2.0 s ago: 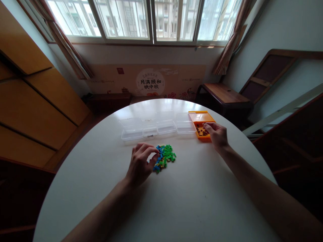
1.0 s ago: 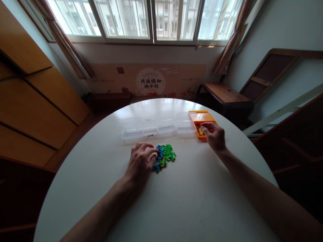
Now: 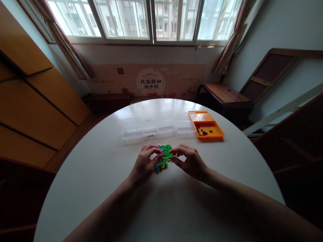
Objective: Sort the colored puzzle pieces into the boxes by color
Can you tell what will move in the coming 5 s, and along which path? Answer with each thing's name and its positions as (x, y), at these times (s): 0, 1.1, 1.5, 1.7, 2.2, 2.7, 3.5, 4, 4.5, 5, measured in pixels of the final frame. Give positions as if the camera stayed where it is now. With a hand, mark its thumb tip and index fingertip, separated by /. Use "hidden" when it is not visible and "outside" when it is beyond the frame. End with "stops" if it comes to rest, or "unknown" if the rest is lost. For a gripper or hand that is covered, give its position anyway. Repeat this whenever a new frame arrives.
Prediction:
small brown puzzle piece: hidden hidden hidden hidden hidden hidden hidden (169, 159) (169, 160) (183, 142)
left hand: (161, 154)/(162, 156) (161, 156)/(162, 155) (160, 157)/(161, 157) (159, 158)/(160, 158) (156, 159)/(160, 157) (157, 156)/(159, 157) (159, 155)/(160, 156) (167, 160)/(168, 161) (168, 161)/(167, 161) (162, 159)/(163, 157)
right hand: (173, 158)/(170, 155) (175, 154)/(173, 156) (201, 129)/(200, 129) (202, 130)/(201, 129) (198, 131)/(196, 130) (189, 138)/(187, 138) (179, 149)/(177, 149) (171, 163)/(166, 163) (172, 161)/(170, 164) (185, 141)/(183, 142)

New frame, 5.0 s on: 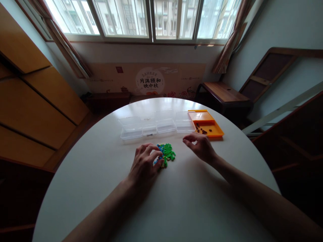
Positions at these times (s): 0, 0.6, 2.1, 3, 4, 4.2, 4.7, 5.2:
small brown puzzle piece: hidden hidden hidden hidden (149, 158) (149, 158) (151, 157) (168, 156)
left hand: (162, 158)/(163, 157) (158, 158)/(160, 157) (162, 158)/(163, 159) (166, 163)/(164, 162) (139, 150)/(145, 151) (137, 159)/(144, 158) (151, 156)/(151, 158) (165, 159)/(167, 159)
right hand: (184, 140)/(183, 142) (205, 124)/(204, 124) (175, 156)/(171, 154) (174, 158)/(173, 161) (204, 126)/(202, 126) (202, 127)/(200, 127) (194, 131)/(193, 131) (172, 160)/(168, 158)

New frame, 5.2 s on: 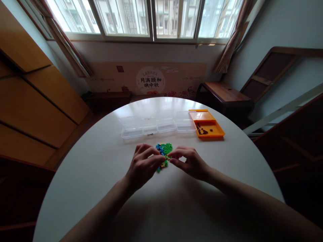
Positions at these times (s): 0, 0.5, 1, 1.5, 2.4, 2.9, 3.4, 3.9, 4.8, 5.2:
small brown puzzle piece: hidden hidden hidden hidden (167, 160) (179, 146) hidden hidden hidden hidden
left hand: (164, 160)/(166, 160) (160, 157)/(163, 153) (151, 154)/(154, 151) (153, 156)/(156, 156) (165, 160)/(166, 161) (162, 158)/(162, 158) (157, 157)/(158, 157) (155, 157)/(159, 156) (159, 155)/(161, 155) (166, 163)/(169, 163)
right hand: (171, 162)/(168, 159) (173, 157)/(170, 159) (203, 127)/(202, 127) (202, 128)/(202, 125) (168, 162)/(164, 162) (181, 146)/(179, 147) (204, 127)/(203, 125) (199, 130)/(197, 129) (180, 146)/(178, 145) (169, 164)/(166, 163)

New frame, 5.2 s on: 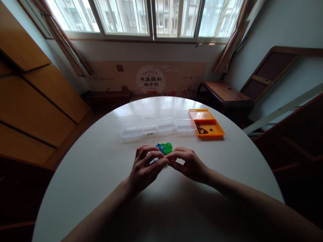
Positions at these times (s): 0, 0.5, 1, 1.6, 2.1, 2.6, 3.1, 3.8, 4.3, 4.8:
small brown puzzle piece: (167, 159) (176, 150) hidden hidden hidden hidden hidden hidden hidden hidden
left hand: (166, 162)/(169, 162) (161, 157)/(162, 157) (155, 154)/(157, 153) (154, 160)/(159, 159) (157, 159)/(159, 161) (155, 156)/(158, 158) (157, 157)/(160, 158) (159, 155)/(160, 157) (166, 159)/(169, 160) (164, 159)/(165, 156)
right hand: (169, 164)/(166, 163) (176, 151)/(176, 151) (203, 128)/(202, 125) (197, 131)/(197, 128) (196, 132)/(195, 129) (188, 139)/(186, 136) (185, 142)/(183, 140) (180, 147)/(177, 146) (170, 163)/(168, 163) (173, 157)/(170, 157)

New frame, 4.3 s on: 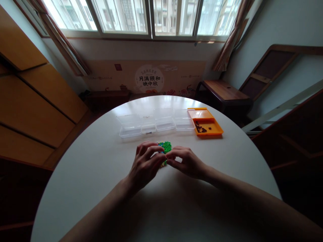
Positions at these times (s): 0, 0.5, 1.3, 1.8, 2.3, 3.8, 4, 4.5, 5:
left hand: (164, 159)/(166, 159) (162, 158)/(162, 155) (150, 154)/(153, 153) (155, 157)/(160, 156) (154, 155)/(156, 156) (163, 161)/(161, 159) (162, 161)/(161, 159) (157, 159)/(162, 156) (158, 158)/(161, 156)
right hand: (168, 162)/(165, 162) (171, 157)/(167, 157) (202, 124)/(202, 122) (197, 128)/(195, 127) (190, 133)/(188, 132) (205, 124)/(205, 124) (206, 124)/(207, 123) (200, 125)/(200, 125) (189, 133)/(188, 132)

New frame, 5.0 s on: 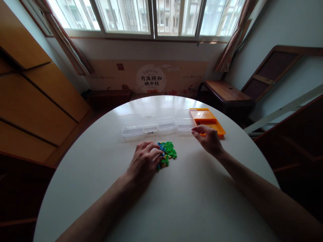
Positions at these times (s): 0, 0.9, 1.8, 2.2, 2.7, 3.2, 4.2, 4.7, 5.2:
small blue puzzle piece: hidden hidden (170, 143) (185, 124) stops
left hand: (162, 156)/(164, 155) (167, 156)/(167, 157) (162, 158)/(159, 158) (155, 155)/(154, 156) (153, 150)/(158, 146) (156, 149)/(158, 151) (165, 153)/(166, 154) (157, 151)/(158, 142) (157, 151)/(160, 147)
right hand: (193, 131)/(192, 131) (173, 157)/(170, 155) (174, 143)/(172, 144) (185, 118)/(184, 118) (182, 136)/(180, 136) (177, 142)/(174, 142) (174, 148)/(172, 147) (202, 123)/(203, 123) (200, 125)/(200, 124)

